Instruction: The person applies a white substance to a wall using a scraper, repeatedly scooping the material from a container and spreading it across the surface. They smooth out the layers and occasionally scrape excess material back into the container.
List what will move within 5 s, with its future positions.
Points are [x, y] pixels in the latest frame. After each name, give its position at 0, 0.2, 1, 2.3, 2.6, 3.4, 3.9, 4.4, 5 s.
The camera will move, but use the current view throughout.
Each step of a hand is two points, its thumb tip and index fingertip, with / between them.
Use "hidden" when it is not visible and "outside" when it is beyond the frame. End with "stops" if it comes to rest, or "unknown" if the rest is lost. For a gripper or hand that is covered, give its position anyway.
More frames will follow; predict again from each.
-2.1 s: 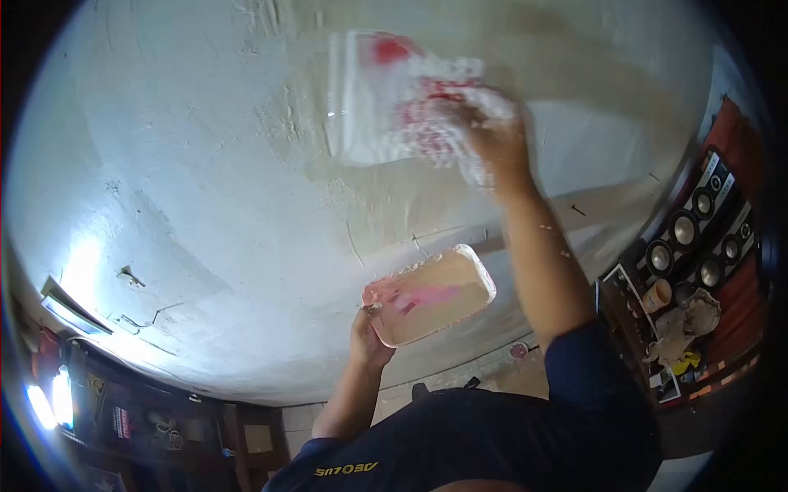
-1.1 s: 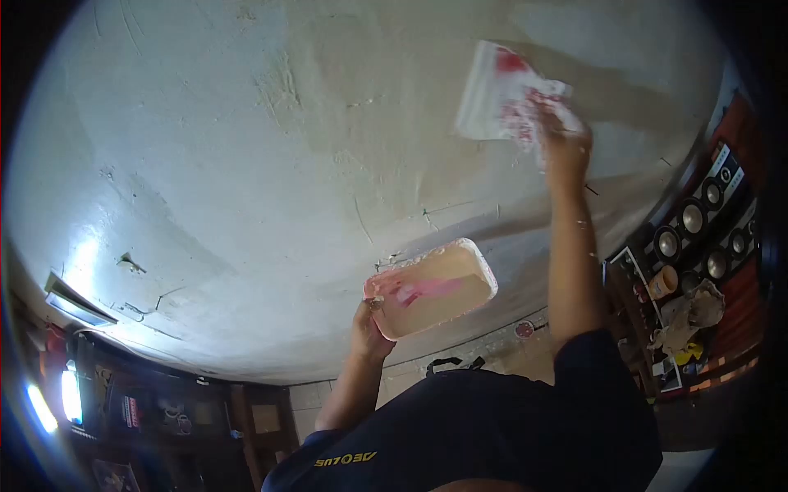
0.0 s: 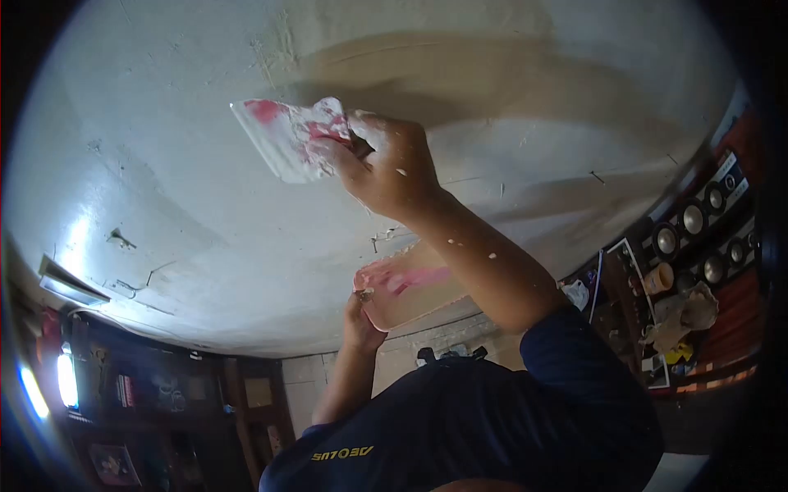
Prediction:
red plastic scraper: [292, 138] [503, 75] [533, 59] [590, 336] [633, 279] [614, 282] [618, 327] [560, 334] [561, 301]
pink rectangular plastic container: [412, 285] [421, 280] [421, 280] [580, 252] [586, 252] [606, 241] [583, 275] [566, 293] [560, 279]
left hand: [361, 285]/[381, 263] [363, 286]/[383, 262] [363, 286]/[383, 262] [554, 233]/[551, 230] [566, 237]/[558, 230] [577, 225]/[573, 219] [563, 255]/[564, 237] [552, 280]/[548, 257] [539, 258]/[532, 248]
right hand: [332, 146]/[343, 139] [529, 87]/[528, 79] [554, 75]/[561, 67] [593, 349]/[595, 342] [637, 300]/[642, 293] [608, 317]/[614, 306] [641, 314]/[640, 317] [571, 323]/[566, 323] [569, 319]/[572, 313]

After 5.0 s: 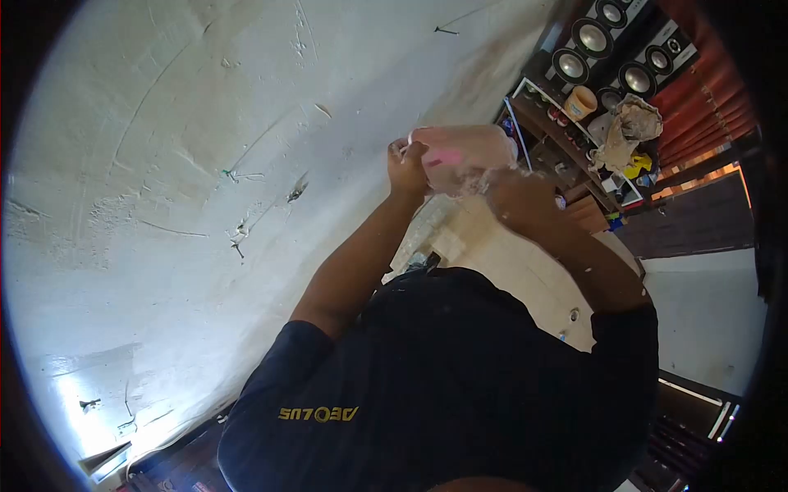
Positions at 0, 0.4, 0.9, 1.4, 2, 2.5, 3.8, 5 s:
red plastic scraper: [474, 184] [510, 194] [523, 116] [65, 255] outside [90, 125] [51, 241] [579, 144]
pink rectangular plastic container: [463, 156] [442, 154] [419, 181] [322, 249] [319, 270] [328, 274] [324, 284] [420, 126]
left hand: [424, 147]/[412, 139] [405, 153]/[404, 152] [367, 186]/[373, 162] [265, 280]/[267, 245] [260, 297]/[276, 264] [266, 295]/[282, 269] [263, 315]/[280, 280] [340, 146]/[359, 116]
right hand: [495, 200]/[496, 191] [523, 206]/[520, 199] [551, 144]/[548, 123] [85, 257]/[82, 230] outside [106, 100]/[133, 77] [64, 230]/[73, 192] [577, 166]/[575, 135]

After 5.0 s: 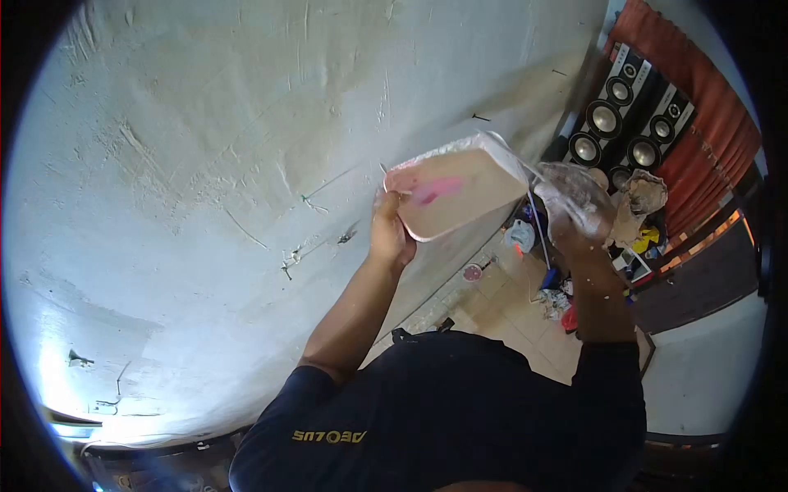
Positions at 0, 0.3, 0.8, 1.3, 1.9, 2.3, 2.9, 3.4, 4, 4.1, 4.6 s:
red plastic scraper: [554, 182] [489, 192] [563, 217] [538, 208] [486, 253] [489, 212] [388, 86] [341, 39] outside outside outside
pink rectangular plastic container: [456, 186] [447, 170] [461, 180] [460, 200] [462, 220] [438, 213] [385, 208] [350, 249] [347, 250] [350, 252] [371, 256]
left hand: [398, 192]/[413, 174] [404, 181]/[403, 173] [420, 184]/[418, 178] [425, 202]/[418, 197] [437, 222]/[425, 211] [404, 209]/[404, 201] [328, 228]/[334, 212] [286, 276]/[300, 253] [283, 276]/[297, 250] [288, 277]/[303, 253] [306, 274]/[321, 249]
right hand: [554, 196]/[551, 177] [511, 197]/[509, 191] [551, 215]/[553, 197] [552, 202]/[552, 197] [499, 232]/[491, 238] [518, 203]/[499, 192] [427, 106]/[432, 130] [380, 60]/[372, 72] outside outside outside

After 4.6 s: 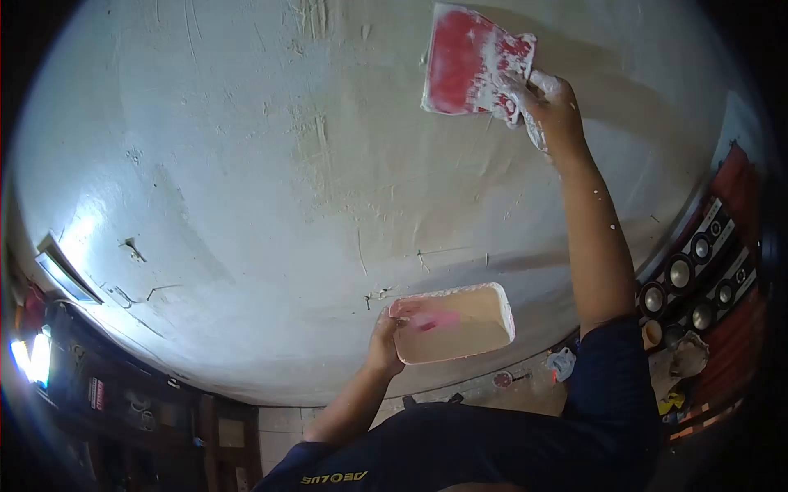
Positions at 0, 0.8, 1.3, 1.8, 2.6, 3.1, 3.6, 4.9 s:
red plastic scraper: [477, 64] [568, 133] [509, 76] [527, 47] [607, 112] [542, 125] [391, 166] [344, 157]
pink rectangular plastic container: [452, 323] [445, 334] [439, 339] [449, 343] [452, 343] [451, 342] [444, 341] [422, 350]
left hand: [395, 312]/[415, 299] [392, 326]/[408, 310] [383, 329]/[405, 316] [393, 326]/[414, 317] [396, 327]/[419, 318] [397, 328]/[420, 319] [392, 328]/[409, 321] [371, 343]/[389, 328]
right hand: [509, 84]/[504, 77] [589, 159]/[586, 148] [541, 111]/[537, 103] [556, 65]/[548, 59] [627, 132]/[621, 127] [562, 142]/[559, 135] [428, 181]/[441, 186] [384, 166]/[396, 166]

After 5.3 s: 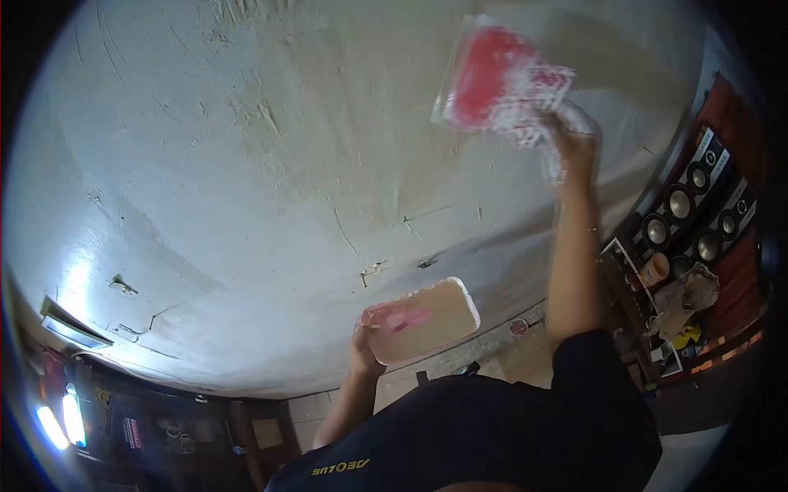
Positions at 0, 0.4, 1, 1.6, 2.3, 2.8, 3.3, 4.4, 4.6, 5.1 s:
red plastic scraper: [505, 84] [489, 119] [385, 146] [248, 154] [282, 176] [542, 144] [496, 167] [609, 256] [606, 252] [603, 254]
pink rectangular plastic container: [421, 321] [420, 326] [418, 328] [418, 332] [416, 335] [417, 328] [420, 334] [541, 240] [563, 258] [574, 256]
left hand: [368, 319]/[387, 303] [363, 325]/[382, 312] [366, 330]/[382, 312] [364, 331]/[385, 316] [361, 329]/[383, 316] [364, 328]/[383, 312] [368, 335]/[386, 318] [493, 221]/[508, 213] [519, 222]/[535, 219] [537, 223]/[550, 218]
right hand: [533, 115]/[532, 106] [506, 136]/[506, 131] [426, 160]/[431, 154] [300, 159]/[322, 158] [333, 180]/[351, 180] [560, 170]/[558, 164] [512, 189]/[510, 182] [626, 289]/[627, 279] [628, 269]/[628, 254] [616, 267]/[615, 247]

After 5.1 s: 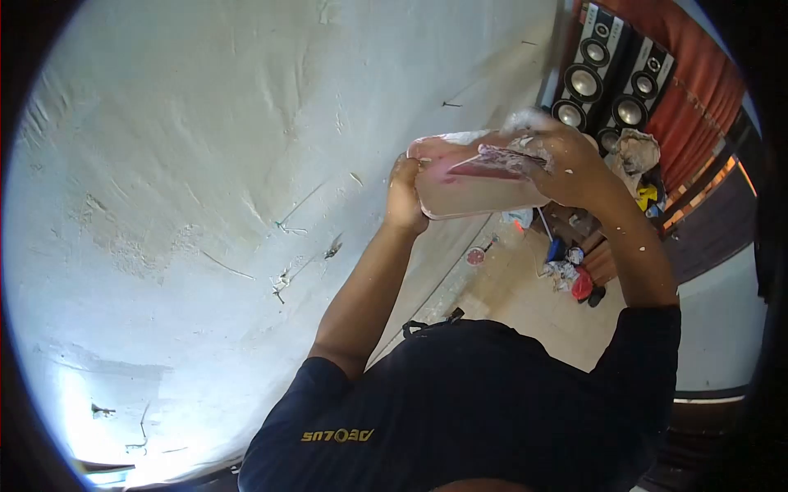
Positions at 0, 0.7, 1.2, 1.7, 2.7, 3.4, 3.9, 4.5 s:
red plastic scraper: [502, 161] [477, 145] [470, 145] [484, 142] [446, 97] outside outside outside
pink rectangular plastic container: [475, 176] [463, 163] [464, 167] [450, 150] [421, 152] [387, 170] [394, 196] [390, 215]
left hand: [416, 159]/[430, 147] [410, 150]/[423, 140] [414, 149]/[427, 140] [398, 137]/[414, 129] [362, 165]/[376, 145] [314, 202]/[333, 174] [325, 223]/[342, 195] [324, 242]/[340, 215]
right hand: [524, 169]/[514, 148] [504, 144]/[496, 135] [493, 134]/[482, 121] [530, 132]/[525, 118] [488, 94]/[499, 74] outside outside outside

